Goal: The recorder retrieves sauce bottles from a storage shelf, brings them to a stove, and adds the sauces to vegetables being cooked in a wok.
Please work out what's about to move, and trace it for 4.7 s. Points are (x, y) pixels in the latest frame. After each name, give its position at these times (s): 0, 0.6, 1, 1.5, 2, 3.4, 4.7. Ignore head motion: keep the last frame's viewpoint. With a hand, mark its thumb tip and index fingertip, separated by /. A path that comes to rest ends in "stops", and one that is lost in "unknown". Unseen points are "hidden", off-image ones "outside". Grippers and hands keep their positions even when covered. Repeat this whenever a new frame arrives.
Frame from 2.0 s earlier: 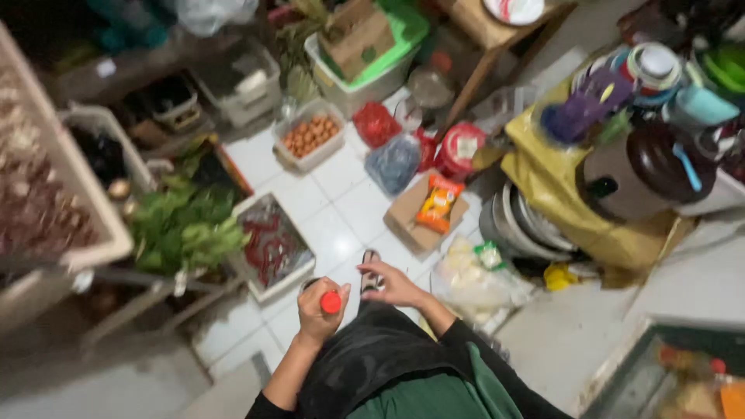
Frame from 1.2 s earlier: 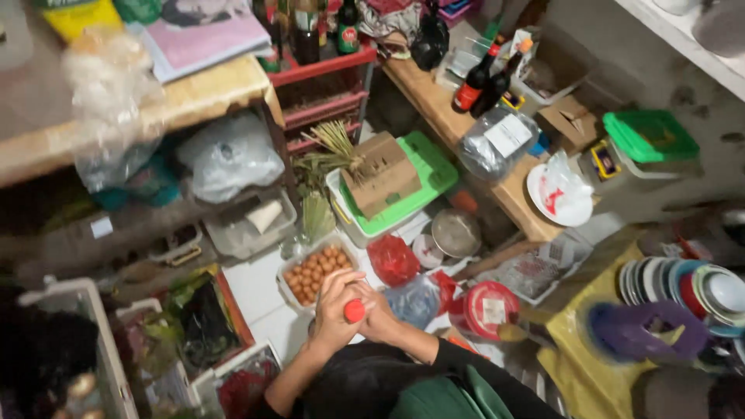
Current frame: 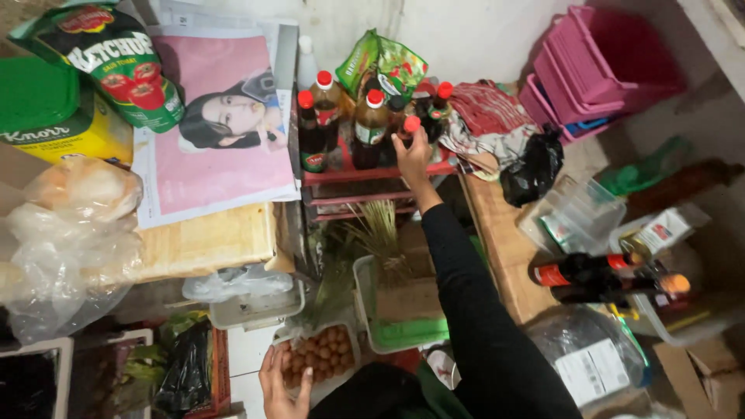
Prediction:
dark glass sauce bottle with red cap and red neck seal: (407, 137) (399, 118) stops
brown glass sauce bottle with green label and red cap: (311, 136) (311, 136) (311, 136) (346, 135) (464, 158) (375, 338) (368, 342)
left hand: (311, 373)/(281, 350) (327, 340)/(303, 317) (320, 341)/(297, 317) (303, 352)/(278, 331) (321, 345)/(307, 315) (388, 346)/(390, 325) (393, 341)/(388, 335)
right hand: (395, 137)/(406, 124) (395, 119)/(413, 92) (333, 126)/(332, 103) (361, 112)/(366, 115) (624, 188)/(597, 195) (394, 360)/(392, 316) (595, 255)/(627, 259)

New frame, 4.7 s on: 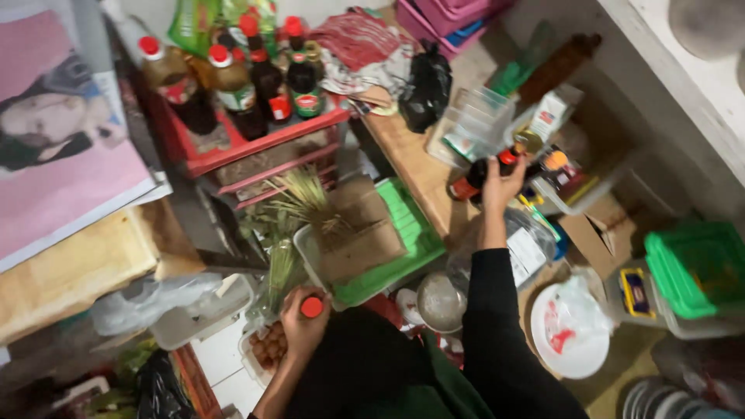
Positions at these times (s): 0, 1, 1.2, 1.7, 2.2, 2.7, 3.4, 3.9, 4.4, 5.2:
brown glass sauce bottle with green label and red cap: (309, 308) (296, 306) (290, 309) (259, 345) (249, 380) outside outside outside outside outside
dark sauce bottle with orange-red label and orange cap: (480, 177) (458, 177) (417, 173) (237, 121) (170, 118) (156, 115) (167, 126) (167, 126) hidden hidden
plastic soy sauce bottle with red and white label: (180, 90) (180, 90) (180, 90) (180, 90) (180, 90) (180, 90) (195, 85) (114, 23) (97, 408) outside
small red bottle cap: (149, 47) (149, 47) (149, 47) (149, 47) (149, 47) (149, 47) (167, 50) outside (42, 374) outside
left hand: (328, 300)/(320, 296) (312, 297)/(301, 290) (306, 297)/(296, 297) (271, 325)/(263, 332) (258, 362)/(249, 371) (237, 404)/(226, 411) outside outside outside outside
right hand: (494, 159)/(521, 154) (478, 144)/(483, 146) (432, 143)/(437, 138) (224, 112)/(236, 115) (152, 100)/(161, 100) (165, 115)/(170, 91) (164, 64)/(170, 52) outside (81, 377)/(26, 392) outside

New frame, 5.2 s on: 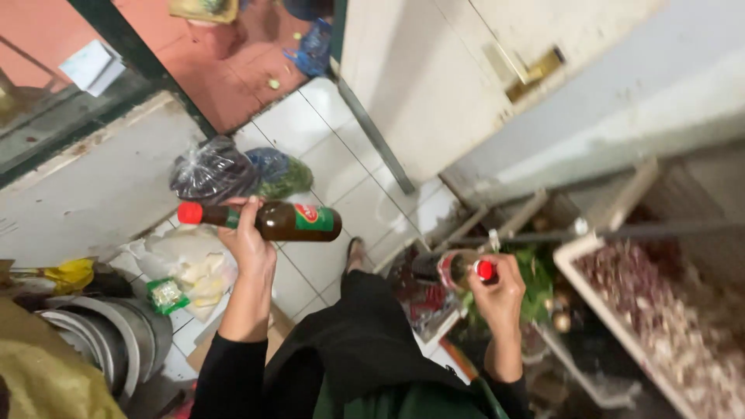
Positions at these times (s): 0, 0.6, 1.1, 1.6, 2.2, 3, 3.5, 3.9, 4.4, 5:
brown glass sauce bottle with green label and red cap: (277, 220) (248, 116) outside outside outside outside outside outside outside outside
plastic soy sauce bottle with red and white label: (454, 270) (371, 75) outside outside outside outside hidden hidden hidden hidden
small red bottle cap: (485, 270) (386, 67) outside outside outside outside hidden hidden hidden hidden
left hand: (255, 197)/(244, 200) (228, 97)/(218, 105) outside outside outside outside outside outside outside unknown
right hand: (470, 268)/(482, 261) (375, 77)/(378, 62) outside outside outside outside outside outside outside outside

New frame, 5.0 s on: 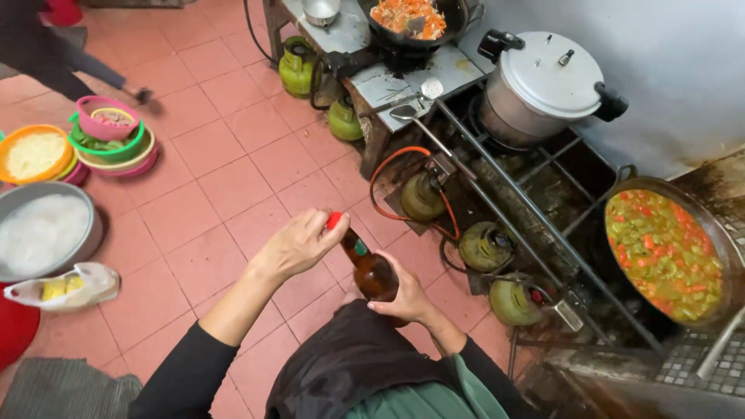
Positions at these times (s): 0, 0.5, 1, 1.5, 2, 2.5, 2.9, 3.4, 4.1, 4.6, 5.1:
brown glass sauce bottle with green label and red cap: (371, 271) (378, 89) outside outside outside outside outside outside outside outside outside
left hand: (332, 227)/(350, 217) (346, 27)/(355, 26) outside outside outside outside outside outside outside outside outside
right hand: (367, 309)/(373, 251) (378, 136)/(385, 92) (386, 46)/(406, 10) (430, 7)/outside (438, 10)/outside (441, 4)/outside outside outside outside (408, 7)/outside (375, 27)/(404, 28)

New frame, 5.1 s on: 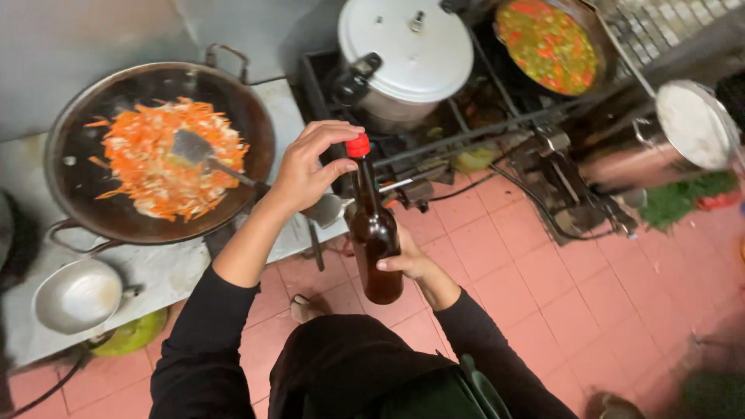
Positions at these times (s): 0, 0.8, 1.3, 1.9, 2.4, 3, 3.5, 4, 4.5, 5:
brown glass sauce bottle with green label and red cap: (374, 236) (649, 358) outside outside outside outside outside outside hidden hidden
left hand: (361, 165)/(358, 136) (739, 329)/outside outside outside outside outside outside outside outside outside
right hand: (376, 270)/(367, 221) (610, 365)/(645, 339) outside outside outside outside outside outside outside outside

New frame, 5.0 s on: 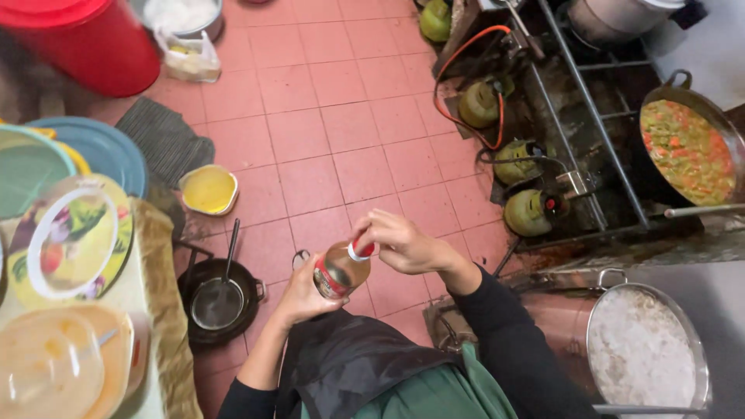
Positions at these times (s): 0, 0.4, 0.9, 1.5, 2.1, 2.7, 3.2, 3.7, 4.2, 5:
plastic soy sauce bottle with red and white label: (340, 271) (333, 131) (361, 5) outside outside outside outside outside outside outside
small red bottle cap: (363, 247) outside hidden hidden outside outside outside outside outside outside
left hand: (349, 303)/(335, 256) (343, 157)/(339, 119) (362, 35)/(369, 7) outside outside outside outside outside outside outside
right hand: (378, 244)/(357, 253) (376, 69)/(365, 55) outside outside outside outside outside outside outside outside

